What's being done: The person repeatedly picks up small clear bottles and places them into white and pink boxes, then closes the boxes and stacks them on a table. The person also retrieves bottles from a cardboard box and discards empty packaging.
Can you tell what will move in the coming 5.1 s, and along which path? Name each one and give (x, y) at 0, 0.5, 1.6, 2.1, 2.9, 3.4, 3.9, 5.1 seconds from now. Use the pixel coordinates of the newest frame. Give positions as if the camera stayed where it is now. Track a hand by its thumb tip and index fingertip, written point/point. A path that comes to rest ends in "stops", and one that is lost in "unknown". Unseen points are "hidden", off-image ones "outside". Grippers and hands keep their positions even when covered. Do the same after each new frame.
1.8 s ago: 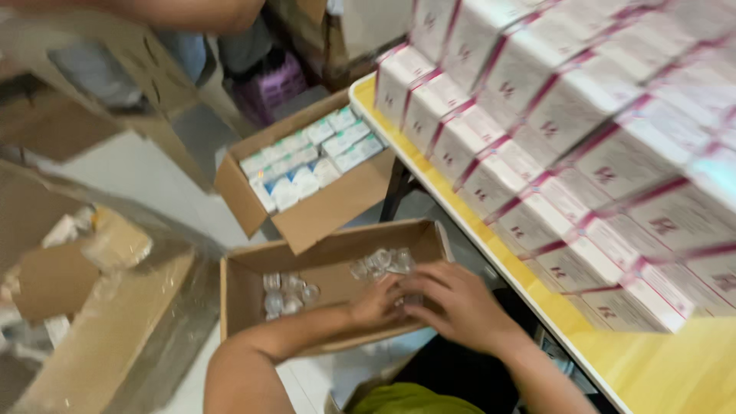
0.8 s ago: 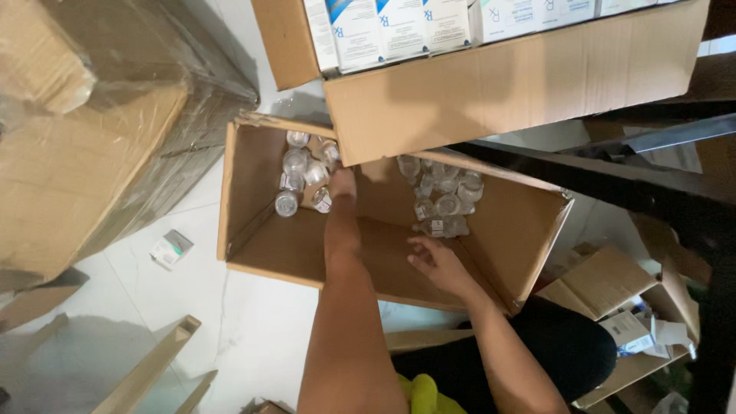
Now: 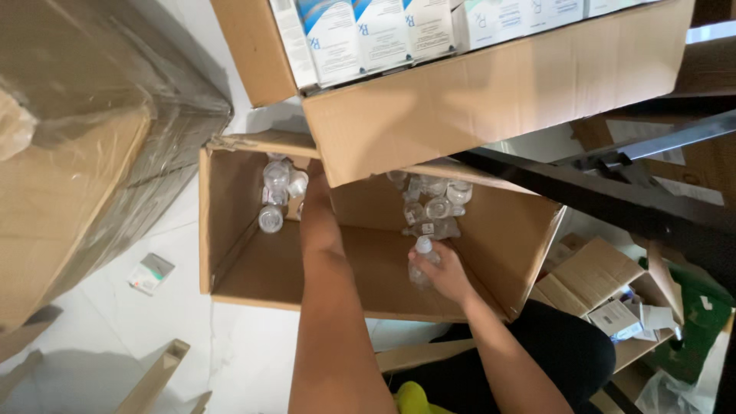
small clear bottle with grey cap: (422, 262) (427, 260) (415, 255) (427, 260) outside outside outside hidden
small clear bottle with grey cap: hidden hidden hidden (397, 238) outside outside outside outside
small clear bottle with grey cap: hidden hidden hidden (367, 262) outside outside outside hidden
left hand: (347, 160)/(339, 156) (393, 206)/(383, 196) (377, 229)/(361, 201) (394, 236)/(388, 210) outside outside outside outside
right hand: (414, 256)/(414, 251) (419, 246)/(420, 245) (415, 239)/(417, 234) (441, 262)/(441, 254) outside outside outside outside

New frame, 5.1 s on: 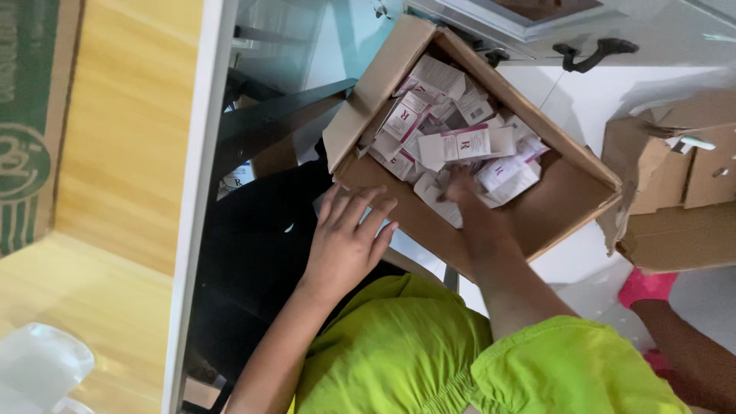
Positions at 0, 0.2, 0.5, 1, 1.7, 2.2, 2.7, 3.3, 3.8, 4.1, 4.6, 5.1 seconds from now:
bunch of flattened white and pink cartons: hidden hidden hidden (456, 131) (293, 147) (293, 139) (286, 137) (292, 136) (388, 172) (392, 166) (331, 162) (319, 164)
left hand: (393, 224)/(388, 199) (386, 227)/(383, 202) (400, 212)/(398, 185) (382, 207)/(362, 163) (307, 175)/(281, 156) (308, 169)/(280, 149) (303, 171)/(276, 151) (306, 172)/(283, 148) (368, 195)/(360, 163) (339, 198)/(314, 161) (307, 196)/(302, 176) (301, 201)/(298, 184)
right hand: (436, 196)/(454, 160) (440, 184)/(447, 156) (435, 172)/(436, 160) (470, 147)/(469, 124) (412, 156)/(418, 130) (462, 202)/(470, 188) (446, 137)/(450, 126) (421, 129)/(423, 123) (459, 155)/(426, 152) (419, 166)/(431, 144) (415, 194)/(390, 167) (435, 166)/(441, 154)

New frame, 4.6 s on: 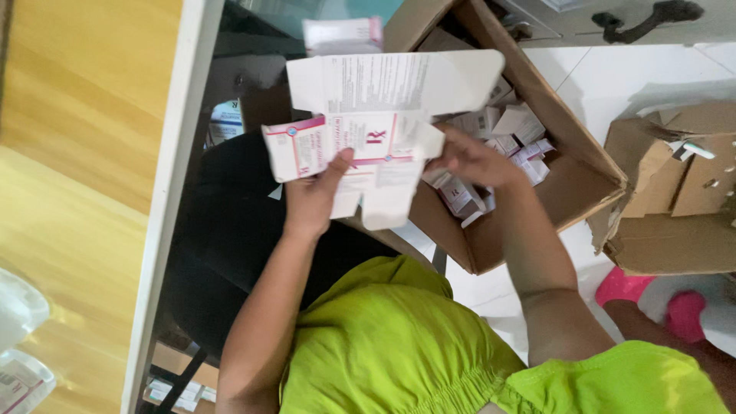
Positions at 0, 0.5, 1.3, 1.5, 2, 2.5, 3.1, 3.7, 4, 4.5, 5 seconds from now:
bunch of flattened white and pink cartons: (374, 124) (362, 124) (337, 118) (338, 120) (335, 117) (381, 111) (409, 107) (388, 119) (379, 130) (419, 170) outside
white and pink Rx carton: hidden hidden hidden hidden hidden hidden hidden hidden hidden (535, 220) outside
left hand: (348, 154)/(342, 136) (342, 159)/(337, 143) (328, 150)/(317, 131) (327, 151)/(316, 130) (324, 148)/(315, 131) (368, 146)/(365, 133) (396, 150)/(391, 131) (379, 156)/(372, 136) (374, 166)/(364, 146) (394, 220)/(379, 177) outside
right hand: (448, 165)/(422, 139) (446, 151)/(452, 141) (478, 150)/(477, 148) (485, 200)/(472, 164) (451, 123)/(449, 121) (484, 116)/(486, 102) (487, 105)/(493, 92) (496, 125)/(557, 120) (485, 151)/(526, 136) (561, 193)/(545, 162) unknown

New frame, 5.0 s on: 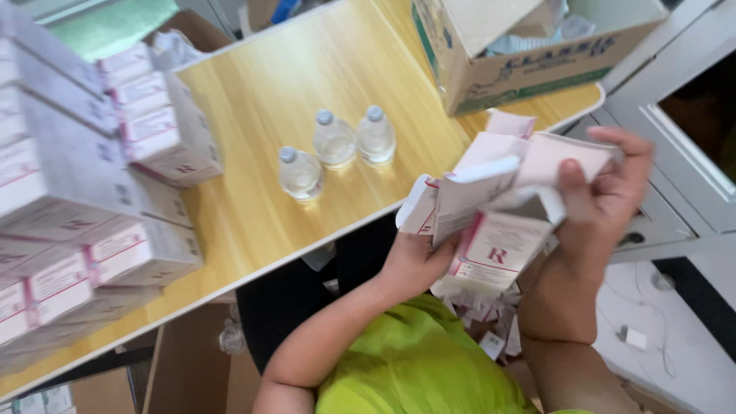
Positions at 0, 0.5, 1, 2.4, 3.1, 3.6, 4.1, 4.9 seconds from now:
bunch of flattened white and pink cartons: (471, 186) (424, 190) (447, 220) (469, 196) (473, 192) (467, 197) (493, 212) (452, 124)
white and pink Rx carton: (515, 230) (445, 233) (461, 230) (500, 224) (475, 200) (470, 197) (490, 198) (468, 130)
left hand: (460, 231)/(463, 198) (421, 234)/(426, 210) (424, 223)/(436, 206) (463, 238)/(459, 221) (437, 206)/(446, 189) (434, 204)/(443, 189) (449, 201)/(465, 184) (424, 164)/(422, 141)
right hand: (567, 164)/(602, 144) (457, 147)/(464, 120) (481, 287)/(505, 211) (541, 215)/(572, 221) (506, 242)/(526, 244) (499, 266)/(501, 240) (538, 226)/(536, 206) (536, 127)/(525, 112)

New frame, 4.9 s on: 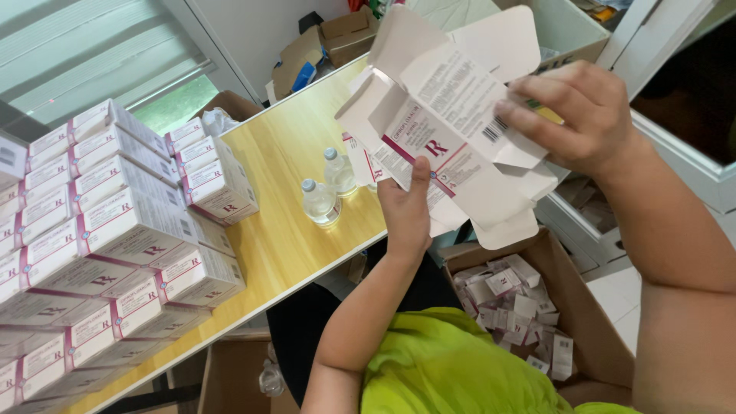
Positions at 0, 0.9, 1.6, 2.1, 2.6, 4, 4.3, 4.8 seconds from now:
bunch of flattened white and pink cartons: (443, 127) (455, 135) (494, 115) outside (345, 26) (343, 102) (351, 103) (346, 102)
white and pink Rx carton: (454, 127) (466, 147) (497, 147) (504, 29) (338, 35) (347, 87) (365, 89) (387, 99)
left hand: (423, 159)/(421, 145) (450, 179)/(441, 169) (473, 171)/(472, 152) (448, 60)/outside (302, 65)/(310, 24) (330, 99)/(322, 88) (346, 105)/(326, 115) (346, 85)/(332, 101)
right hand: (506, 117)/(492, 104) (497, 157)/(487, 139) (547, 177)/(498, 134) (544, 62)/outside (344, 86)/(321, 61) (455, 181)/(440, 167) (446, 158)/(440, 150) (445, 153)/(441, 144)

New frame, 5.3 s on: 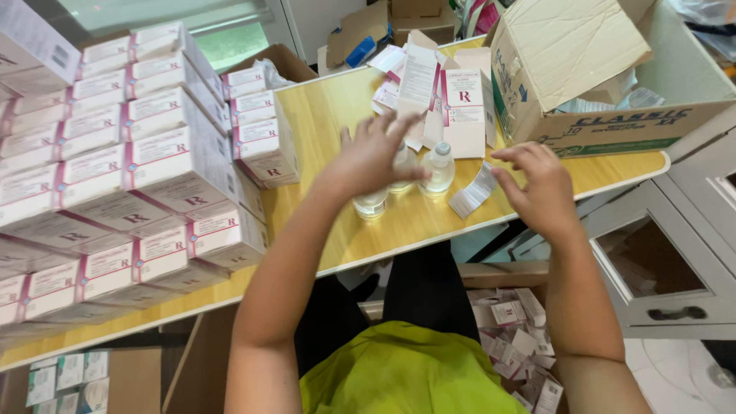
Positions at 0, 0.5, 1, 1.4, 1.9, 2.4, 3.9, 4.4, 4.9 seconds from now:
small clear bottle with grey cap: (401, 173) (338, 133) (325, 126) (312, 120) stops
small clear bottle with grey cap: (437, 169) (397, 181) (372, 189) (370, 192) (383, 198) (427, 184) (503, 185) stops
small clear bottle with grey cap: (369, 200) (325, 155) (313, 153) (303, 152) stops
white and pink Rx carton: (466, 103) (466, 103) (466, 103) (466, 103) (466, 103) (466, 103) (423, 149) (363, 128) (364, 156)
folded paper leaflet: (474, 191) (474, 191) (464, 194) (415, 194) (407, 203) (427, 194) (499, 188) (499, 188) hidden
left hand: (427, 183)/(417, 115) (343, 140)/(342, 133) (334, 121)/(334, 91) (382, 217)/(369, 166) (396, 221)/(381, 173) (417, 183)/(393, 154) (384, 158)/(410, 111) (366, 136)/(331, 87) (370, 154)/(352, 111)
right hand: (488, 171)/(491, 156) (393, 177)/(391, 157) (464, 216)/(468, 182) (434, 221)/(424, 213) (413, 205)/(409, 187) (413, 206)/(435, 165) (493, 192)/(522, 144) (372, 114)/(373, 71) (377, 110)/(376, 102)

